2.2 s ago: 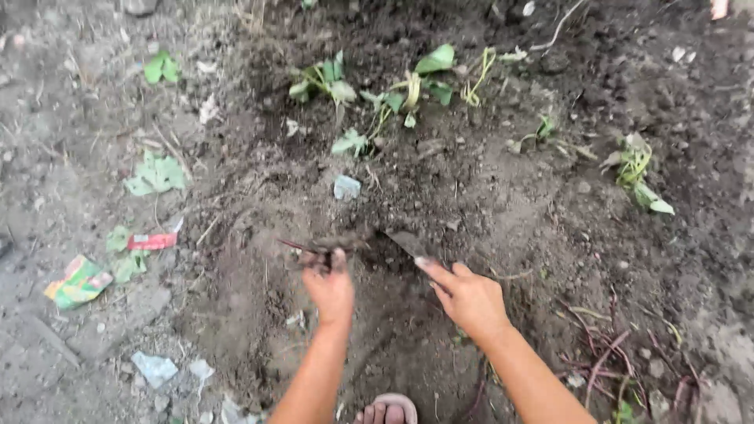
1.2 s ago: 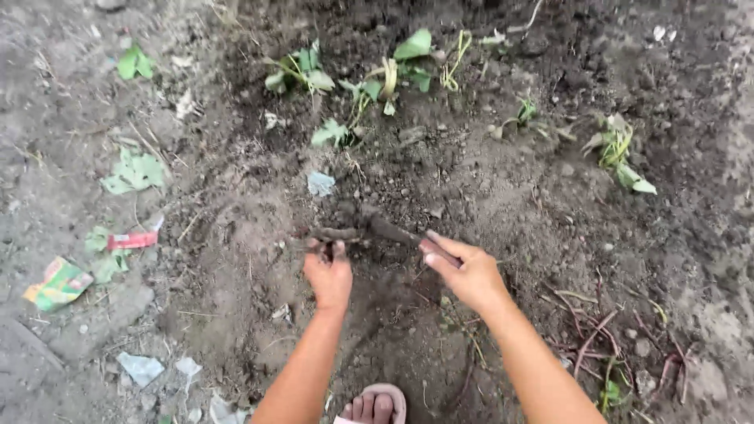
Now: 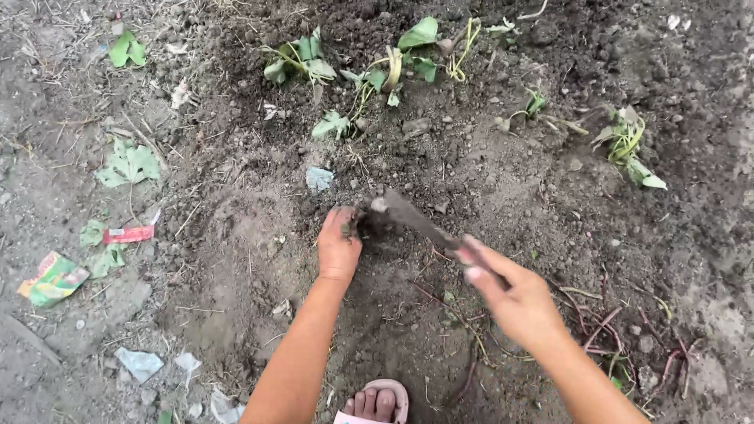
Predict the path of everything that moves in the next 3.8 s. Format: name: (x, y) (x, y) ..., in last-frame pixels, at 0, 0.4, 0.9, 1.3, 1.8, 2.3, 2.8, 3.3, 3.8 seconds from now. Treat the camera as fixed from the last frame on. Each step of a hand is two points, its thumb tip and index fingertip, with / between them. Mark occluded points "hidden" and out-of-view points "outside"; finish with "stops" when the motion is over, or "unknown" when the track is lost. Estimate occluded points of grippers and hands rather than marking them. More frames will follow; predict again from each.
broad-bladed knife with reddish handle: (436, 233) (420, 214) (427, 246) (439, 251) (429, 243) (422, 224) (430, 216) (414, 282) (362, 310)
small bunch of reddish vine cuttings: (352, 224) (353, 223) (344, 187) (345, 194) stops
pale blue plastic scrap: (319, 178) (319, 178) (319, 178) (326, 197) (171, 234) (5, 274) stops
left hand: (347, 224)/(354, 213) (348, 237)/(351, 215) (358, 238)/(337, 188) (350, 243)/(344, 210) (196, 271)/(151, 281) (338, 194)/(335, 161) (338, 204)/(344, 188) (325, 241)/(311, 223) (287, 220)/(291, 202)
right hand: (467, 276)/(465, 238) (427, 233)/(434, 215) (432, 297)/(447, 264) (444, 302)/(456, 268) (443, 284)/(447, 265) (432, 254)/(439, 235) (440, 254)/(449, 229) (424, 335)/(434, 298) (391, 357)/(383, 317)

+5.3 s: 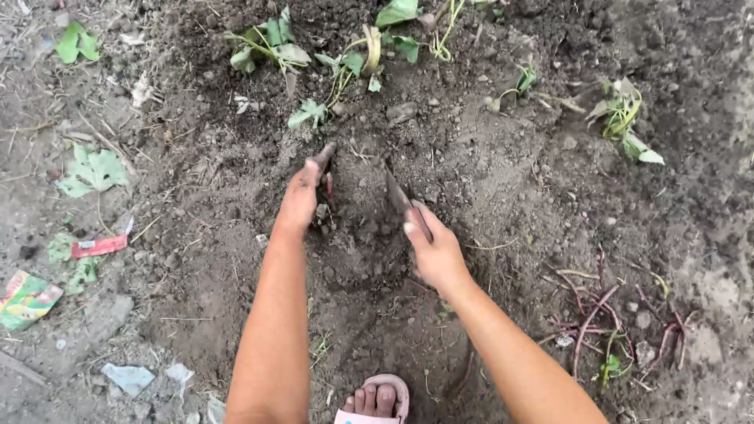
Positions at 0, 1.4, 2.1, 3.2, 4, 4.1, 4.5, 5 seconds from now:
broad-bladed knife with reddish handle: (404, 204) (508, 246) (535, 253) (634, 308) (705, 397) (742, 413) outside outside
pile of purple vine cuttings: (598, 316) (598, 316) (598, 316) (598, 316) outside outside outside outside
left hand: (312, 162)/(332, 148) (446, 375)/(474, 348) (476, 301)/(478, 295) (511, 355)/(515, 360) (590, 398)/(592, 391) (604, 396)/(599, 381) (483, 350)/(486, 325) (616, 391)/(623, 383)
right hand: (411, 226)/(416, 210) (523, 296)/(518, 253) (533, 299)/(530, 263) (651, 352)/(632, 317) (723, 415)/(708, 398) outside outside/(744, 325) outside

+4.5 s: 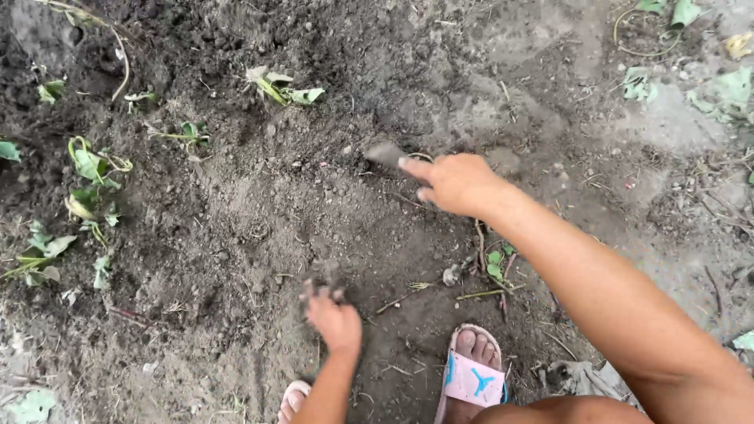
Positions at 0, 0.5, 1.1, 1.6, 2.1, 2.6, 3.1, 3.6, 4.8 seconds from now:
broad-bladed knife with reddish handle: (401, 163) (499, 146) (490, 133) stops
bunch of thin purple-brown vine stems: hidden hidden hidden (405, 238) (391, 237) (368, 243) (372, 242) (374, 231) (358, 202)
pile of purple vine cuttings: (481, 230) (465, 231) stops
left hand: (340, 307)/(335, 286) (406, 269)/(414, 257) (441, 312)/(450, 299) (404, 257)/(410, 247) (388, 232)/(391, 223) (354, 227)/(359, 212) (354, 221)/(358, 207) (364, 221)/(370, 216) (359, 211)/(350, 207)
right hand: (421, 192)/(401, 166) (499, 161)/(495, 141) (403, 224)/(382, 218) (480, 166)/(485, 164) (407, 204)/(375, 193) (414, 174)/(408, 173) (412, 190)/(406, 193) (423, 184)/(418, 186) (387, 204)/(387, 196)

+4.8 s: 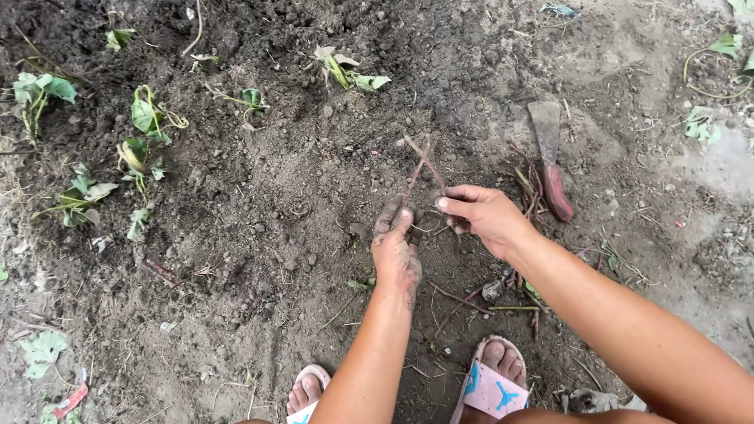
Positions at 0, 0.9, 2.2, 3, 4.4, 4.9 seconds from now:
broad-bladed knife with reddish handle: (548, 157) (548, 157) (548, 157) (547, 152) (267, 226) (268, 236)
bunch of thin purple-brown vine stems: (408, 200) (426, 208) (427, 213) (425, 226) (215, 179) (202, 173)
left hand: (408, 209)/(398, 204) (429, 218)/(421, 216) (428, 216)/(425, 205) (427, 223)/(421, 220) (224, 176)/(227, 174) (218, 177)/(219, 178)
right hand: (440, 206)/(440, 199) (441, 216)/(436, 205) (447, 223)/(443, 217) (535, 203)/(549, 160) (320, 248)/(312, 233) (324, 259)/(313, 243)

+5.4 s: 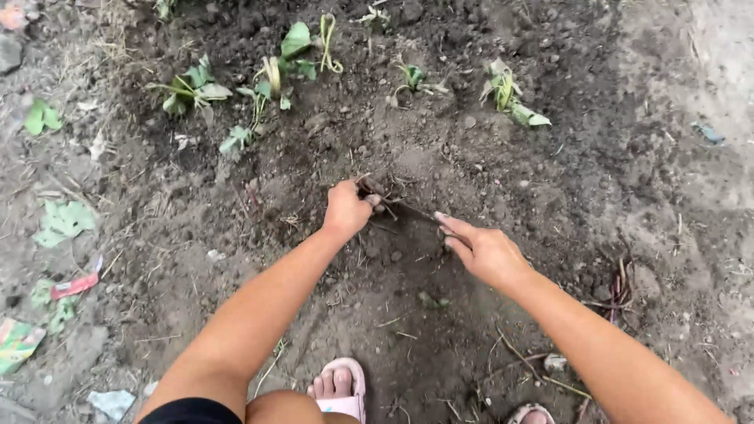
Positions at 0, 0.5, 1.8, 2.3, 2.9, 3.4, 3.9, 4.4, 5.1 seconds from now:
broad-bladed knife with reddish handle: (429, 219) (414, 235) (455, 218) (432, 214) (468, 218) (472, 183) (449, 218) (468, 260) (438, 310)
bunch of thin purple-brown vine stems: (373, 194) (357, 184) (395, 203) (382, 197) (399, 203) (403, 184) (391, 219) stops
left hand: (380, 200)/(372, 199) (355, 195)/(354, 192) (384, 212)/(380, 209) (375, 207)/(370, 197) (378, 210)/(383, 197) (382, 216)/(386, 178) (396, 244)/(388, 185) (368, 266)/(357, 196) (347, 235)/(352, 229)
right hand: (448, 245)/(440, 221) (444, 272)/(425, 255) (449, 236)/(447, 214) (452, 237)/(446, 219) (469, 228)/(469, 217) (481, 218)/(483, 193) (460, 257)/(455, 234) (471, 301)/(481, 267) (478, 350)/(448, 318)

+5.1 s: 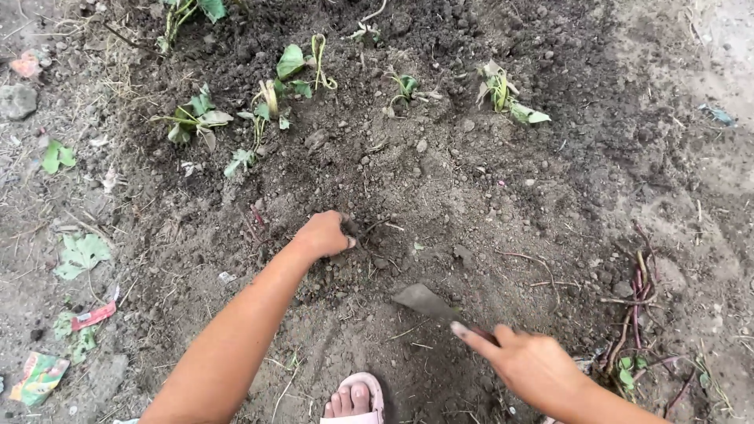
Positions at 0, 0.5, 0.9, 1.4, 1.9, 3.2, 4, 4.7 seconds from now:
broad-bladed knife with reddish handle: (448, 313) (424, 294) (409, 295) (410, 294) (410, 293) (406, 266) (461, 203) (555, 233)
left hand: (351, 243)/(356, 236) (319, 199)/(317, 201) (348, 204)/(350, 195) (383, 212)/(391, 205) (386, 214)/(399, 215) (363, 230)/(363, 188) (389, 191)/(381, 174) (353, 186)/(361, 158)
right hand: (493, 352)/(459, 321) (472, 340)/(435, 304) (448, 337)/(410, 307) (447, 336)/(407, 303) (446, 335)/(407, 303) (427, 299)/(412, 260) (485, 239)/(482, 207) (602, 289)/(569, 242)

